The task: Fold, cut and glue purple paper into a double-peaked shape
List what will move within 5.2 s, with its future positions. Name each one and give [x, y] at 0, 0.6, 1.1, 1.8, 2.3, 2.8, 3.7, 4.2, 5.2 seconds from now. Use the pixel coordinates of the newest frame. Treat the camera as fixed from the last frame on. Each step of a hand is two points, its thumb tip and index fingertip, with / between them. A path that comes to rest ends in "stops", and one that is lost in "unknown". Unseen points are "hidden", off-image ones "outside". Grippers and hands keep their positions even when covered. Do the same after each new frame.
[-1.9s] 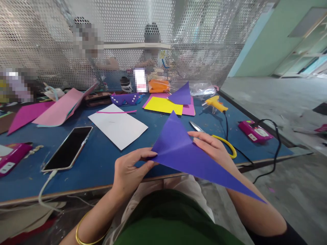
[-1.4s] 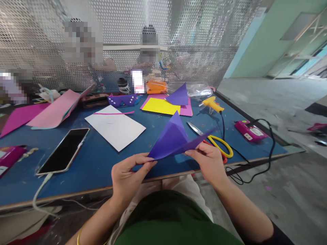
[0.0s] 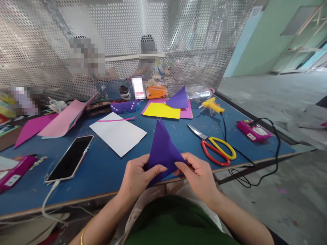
purple paper triangle: [162, 151] [167, 155] [171, 156] [177, 162] [176, 162] [177, 158] [176, 144] [186, 140] [180, 141]
left hand: [166, 164]/[161, 167] [174, 171]/[171, 180] [171, 162]/[169, 181] [174, 170]/[166, 186] [176, 173]/[171, 174] [174, 172]/[162, 178] [168, 166]/[163, 172] [170, 164]/[167, 172] [164, 165]/[162, 172]
right hand: [176, 161]/[174, 165] [172, 153]/[174, 150] [175, 147]/[175, 154] [178, 136]/[181, 142] [175, 137]/[178, 145] [180, 129]/[183, 138] [183, 147]/[190, 153] [194, 144]/[197, 147] [186, 143]/[187, 144]

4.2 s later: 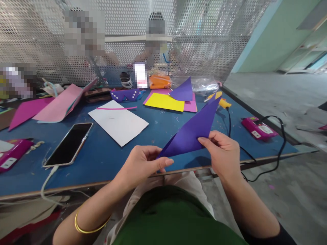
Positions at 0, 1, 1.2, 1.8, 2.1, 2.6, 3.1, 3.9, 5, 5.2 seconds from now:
purple paper triangle: [191, 133] [184, 133] [175, 134] [178, 139] [177, 141] [174, 142] [168, 115] [171, 149] [170, 146] [168, 143]
left hand: [174, 156]/[168, 164] [166, 157]/[164, 164] [164, 150]/[159, 159] [162, 148]/[164, 153] [157, 157]/[173, 148] [164, 149]/[171, 144] [157, 116]/[158, 116] [158, 171]/[164, 155] [174, 177]/[173, 158] [173, 173]/[173, 157]
right hand: [198, 138]/[201, 141] [190, 136]/[191, 137] [195, 134]/[200, 120] [178, 157]/[170, 155] [178, 164]/[170, 162] [182, 151]/[172, 149] [187, 122]/[181, 115] [171, 137]/[161, 135] [183, 164]/[190, 137] [173, 176]/[174, 146]

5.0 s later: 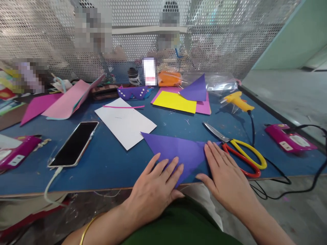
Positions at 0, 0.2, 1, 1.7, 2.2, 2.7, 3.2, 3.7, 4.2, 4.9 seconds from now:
left hand: [184, 191]/[183, 167] [183, 185]/[183, 166] [168, 168]/[153, 139] [182, 184]/[181, 166] [178, 178]/[177, 169] [171, 173]/[178, 170] [171, 166]/[176, 167] [173, 162]/[173, 167] [172, 162]/[171, 165] [171, 160]/[167, 165]
right hand: [195, 175]/[204, 144] [182, 188]/[185, 153] [194, 174]/[206, 148] [194, 176]/[198, 150] [187, 179]/[181, 172] [192, 170]/[184, 166] [192, 167]/[189, 166] [189, 161]/[194, 166] [188, 160]/[195, 167] [189, 160]/[196, 168]

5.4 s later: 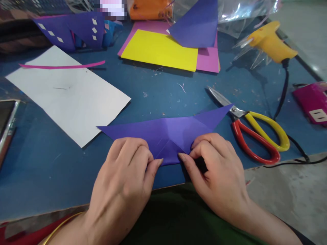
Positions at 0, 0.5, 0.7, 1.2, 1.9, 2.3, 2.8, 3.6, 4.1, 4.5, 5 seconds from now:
purple paper triangle: [168, 135] [167, 135] [167, 135] [167, 136] [168, 135] [168, 136] [168, 135] [167, 139] [168, 139] [168, 139] [169, 142]
left hand: [156, 157]/[151, 167] [156, 157]/[151, 168] [155, 156]/[150, 168] [157, 160]/[159, 165] [158, 159]/[158, 165] [156, 156]/[151, 166] [159, 172]/[176, 159] [162, 193]/[167, 172] [171, 189]/[168, 164] [167, 185]/[167, 162] [177, 202]/[172, 164]
right hand: [185, 152]/[193, 162] [184, 151]/[193, 162] [184, 150]/[192, 161] [181, 160]/[182, 160] [181, 155]/[184, 159] [181, 154]/[187, 160] [184, 153]/[186, 154] [179, 183]/[168, 164] [177, 183]/[168, 164] [192, 183]/[183, 160] [193, 183]/[186, 160]

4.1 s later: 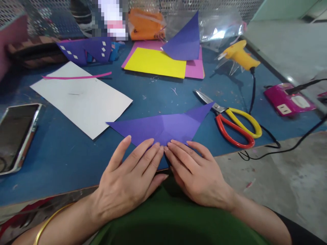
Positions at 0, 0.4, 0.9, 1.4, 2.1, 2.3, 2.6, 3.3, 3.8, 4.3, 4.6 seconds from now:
left hand: [166, 169]/[164, 150] [163, 167]/[163, 147] [172, 179]/[166, 147] [174, 171]/[174, 146] [149, 178]/[149, 156] [157, 181]/[148, 153] [166, 176]/[164, 151] [159, 173]/[162, 151] [155, 177]/[158, 153] [158, 168]/[158, 148] [148, 153]/[156, 140]
right hand: [172, 166]/[164, 151] [184, 165]/[177, 147] [185, 165]/[178, 147] [179, 170]/[174, 148] [186, 166]/[179, 147] [186, 167]/[179, 147] [178, 168]/[172, 147] [177, 173]/[178, 145] [187, 159]/[175, 145] [184, 155]/[171, 143] [187, 149]/[174, 140]

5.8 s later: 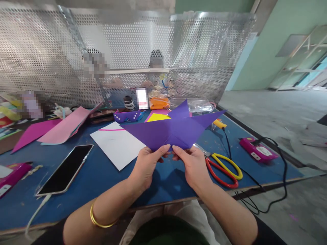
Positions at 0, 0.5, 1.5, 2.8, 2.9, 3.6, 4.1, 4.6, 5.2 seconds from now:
purple paper triangle: [170, 133] [167, 132] [153, 128] [134, 116] [135, 116] [137, 119] stops
scissors with red and yellow handles: [211, 157] [211, 157] [210, 158] [157, 145] [157, 145] [157, 146] stops
left hand: [171, 145]/[169, 150] [166, 146]/[164, 150] [156, 140]/[157, 144] [139, 124]/[141, 127] [140, 126]/[143, 128] [144, 128]/[146, 129] [142, 126]/[145, 129] [144, 126]/[146, 130] [145, 127]/[147, 130]
right hand: [173, 144]/[173, 149] [172, 142]/[174, 149] [218, 166]/[212, 149] [157, 151]/[155, 147] [157, 150]/[154, 146] [157, 150]/[154, 147] [156, 149]/[154, 148] [156, 149]/[154, 149] [156, 153]/[154, 149]

